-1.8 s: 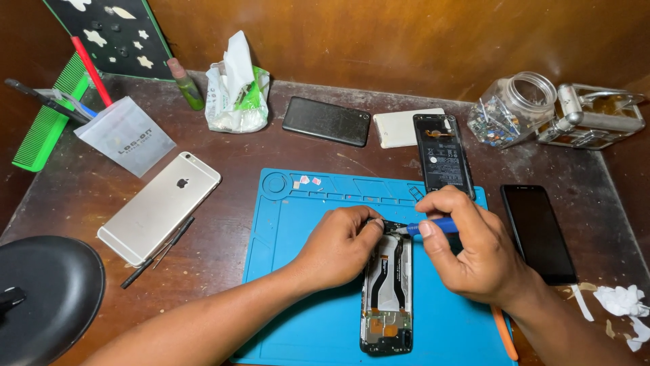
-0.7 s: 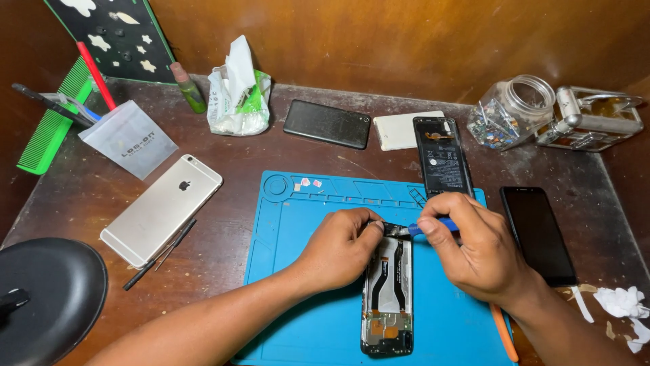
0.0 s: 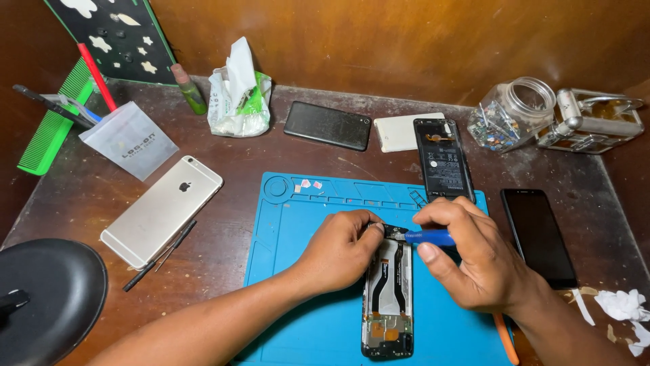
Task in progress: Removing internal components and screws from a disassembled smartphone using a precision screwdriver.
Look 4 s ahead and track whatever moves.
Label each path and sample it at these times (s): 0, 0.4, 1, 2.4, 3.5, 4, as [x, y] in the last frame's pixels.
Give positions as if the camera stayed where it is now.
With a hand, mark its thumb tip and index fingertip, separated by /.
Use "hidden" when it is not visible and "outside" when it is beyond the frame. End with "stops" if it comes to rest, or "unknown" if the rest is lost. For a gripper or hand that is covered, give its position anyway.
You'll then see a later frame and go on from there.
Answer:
left hand: [378, 227]/[382, 246] [377, 227]/[380, 246] [381, 226]/[384, 244] [381, 227]/[386, 243] [381, 221]/[388, 233] [381, 221]/[387, 234]
right hand: [427, 251]/[418, 220] [433, 259]/[424, 220] [433, 240]/[425, 218] [425, 238]/[427, 210] [422, 230]/[428, 204] [423, 236]/[427, 204]

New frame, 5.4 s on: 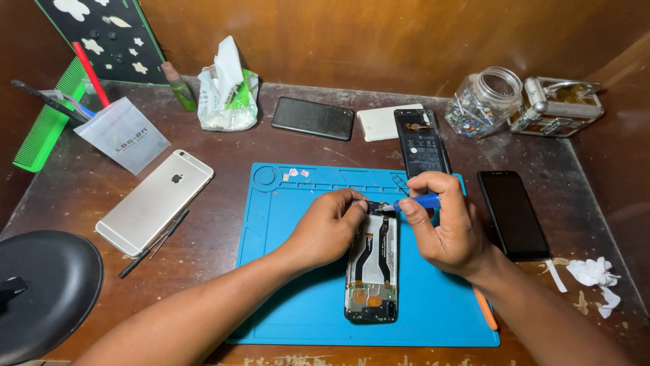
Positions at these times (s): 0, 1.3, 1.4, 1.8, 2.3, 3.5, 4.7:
right hand: [407, 198]/[411, 182] [398, 206]/[406, 185] [398, 208]/[404, 184] [402, 209]/[400, 190] [411, 211]/[418, 183] [400, 205]/[400, 184] [409, 216]/[410, 184]

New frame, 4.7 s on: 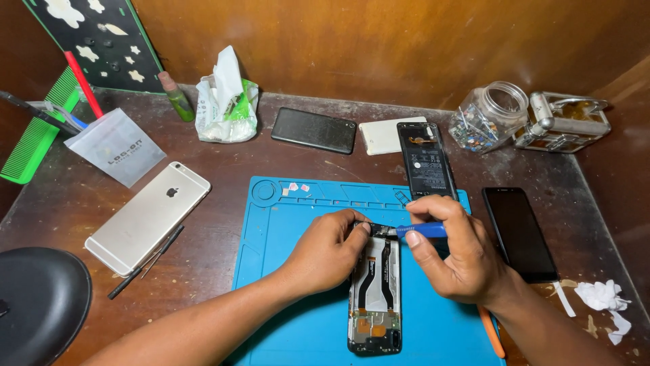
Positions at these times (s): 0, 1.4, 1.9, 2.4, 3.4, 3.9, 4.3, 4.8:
blue-handled precision screwdriver: [417, 231] [426, 243] [429, 237] [445, 218] [447, 214] [427, 230] stops
right hand: [414, 238]/[415, 204] [440, 252]/[403, 231] [440, 245]/[409, 215] [436, 213]/[437, 212] [433, 226]/[436, 210] [424, 240]/[429, 216] stops

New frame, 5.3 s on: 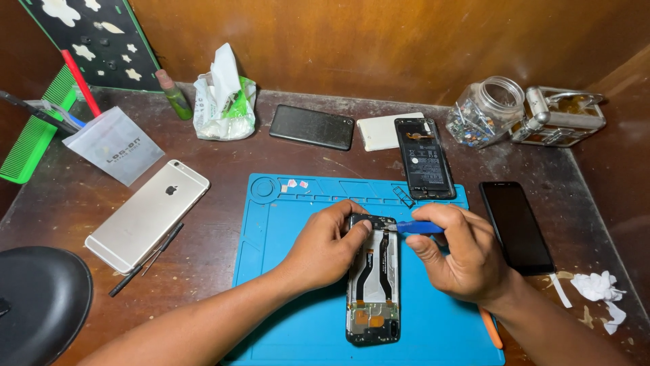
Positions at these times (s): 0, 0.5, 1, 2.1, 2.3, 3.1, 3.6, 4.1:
right hand: [413, 244]/[419, 214] [422, 228]/[411, 214] [418, 226]/[412, 213] [420, 239]/[418, 217] [421, 235]/[423, 206] [419, 229]/[417, 213] [417, 250]/[414, 211] [414, 236]/[419, 206]

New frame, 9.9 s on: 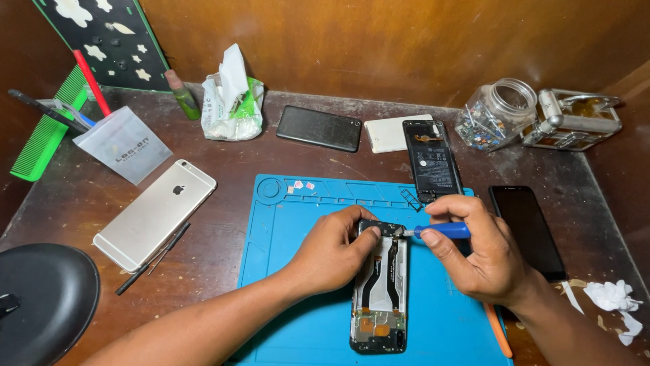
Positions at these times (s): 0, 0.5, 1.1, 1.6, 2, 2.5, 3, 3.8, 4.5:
blue-handled precision screwdriver: [438, 232] [437, 232] [436, 232] [441, 229] [437, 228] [434, 229] [445, 216] [436, 224] [432, 231]
right hand: [430, 237]/[434, 207] [429, 238]/[433, 207] [428, 237]/[432, 207] [433, 233]/[443, 200] [425, 235]/[434, 201] [417, 240]/[421, 227] [440, 217]/[444, 209] [428, 234]/[429, 216] [420, 248]/[425, 220]

